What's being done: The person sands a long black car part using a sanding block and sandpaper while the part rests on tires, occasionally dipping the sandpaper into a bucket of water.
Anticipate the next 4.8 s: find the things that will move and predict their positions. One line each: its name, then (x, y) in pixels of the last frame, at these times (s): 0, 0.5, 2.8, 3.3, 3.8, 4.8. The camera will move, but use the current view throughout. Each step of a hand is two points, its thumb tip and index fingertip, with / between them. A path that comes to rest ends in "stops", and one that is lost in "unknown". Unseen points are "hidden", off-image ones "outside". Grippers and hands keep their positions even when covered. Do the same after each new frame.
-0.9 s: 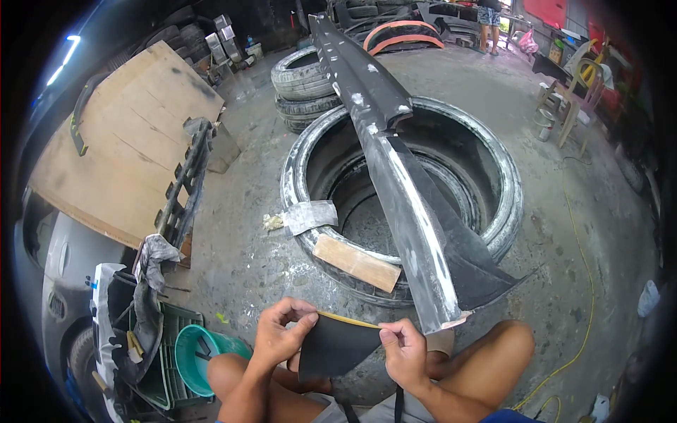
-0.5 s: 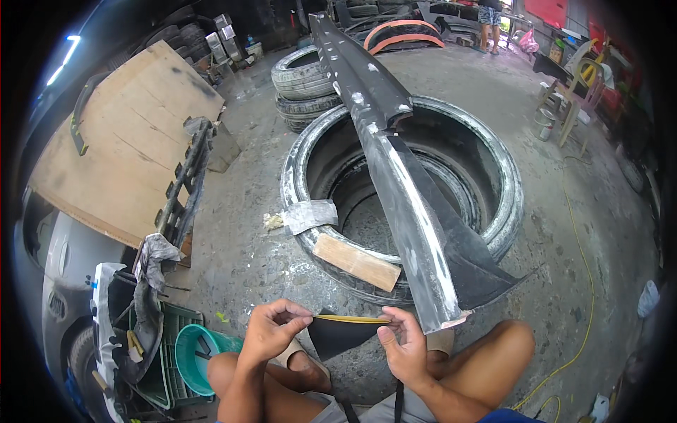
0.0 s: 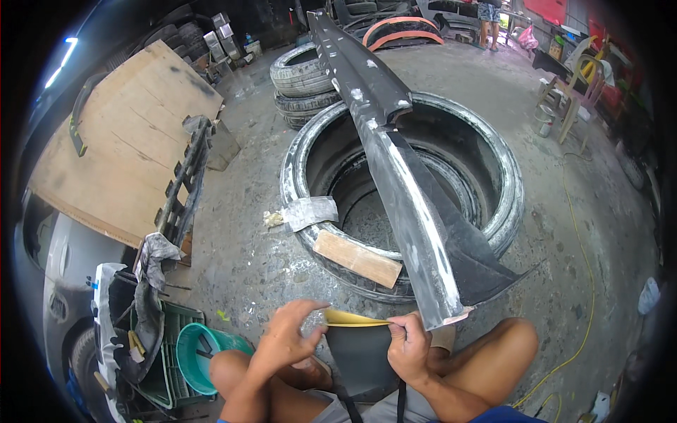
black sandpaper sheet with yellow backing: (360, 352) (358, 356) hidden hidden (310, 306) (282, 332)
left hand: (330, 328)/(326, 315) (358, 329)/(356, 324) unknown
right hand: (388, 325)/(390, 322) (369, 329)/(370, 320) (323, 325)/(329, 304) (317, 322)/(319, 308) (355, 287)/(355, 280) (339, 352)/(340, 340)

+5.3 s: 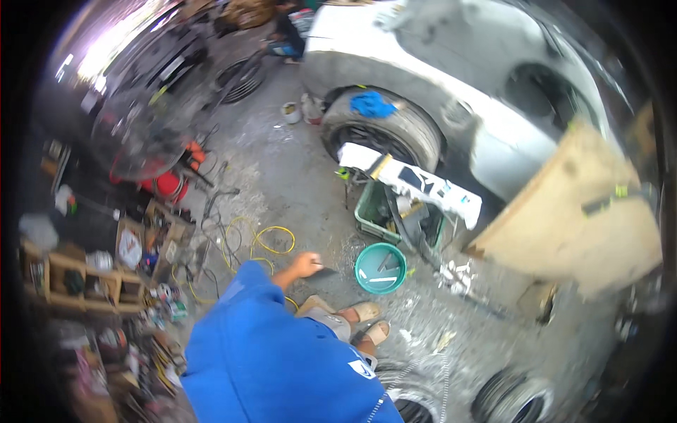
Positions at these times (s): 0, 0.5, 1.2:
black sandpaper sheet with yellow backing: (320, 274) (303, 366) (195, 287)
left hand: (326, 271)/(322, 267) (283, 364)/(282, 370) (193, 300)/(193, 302)
right hand: (380, 396)/(382, 394) (507, 284)/(506, 285) (372, 225)/(375, 226)

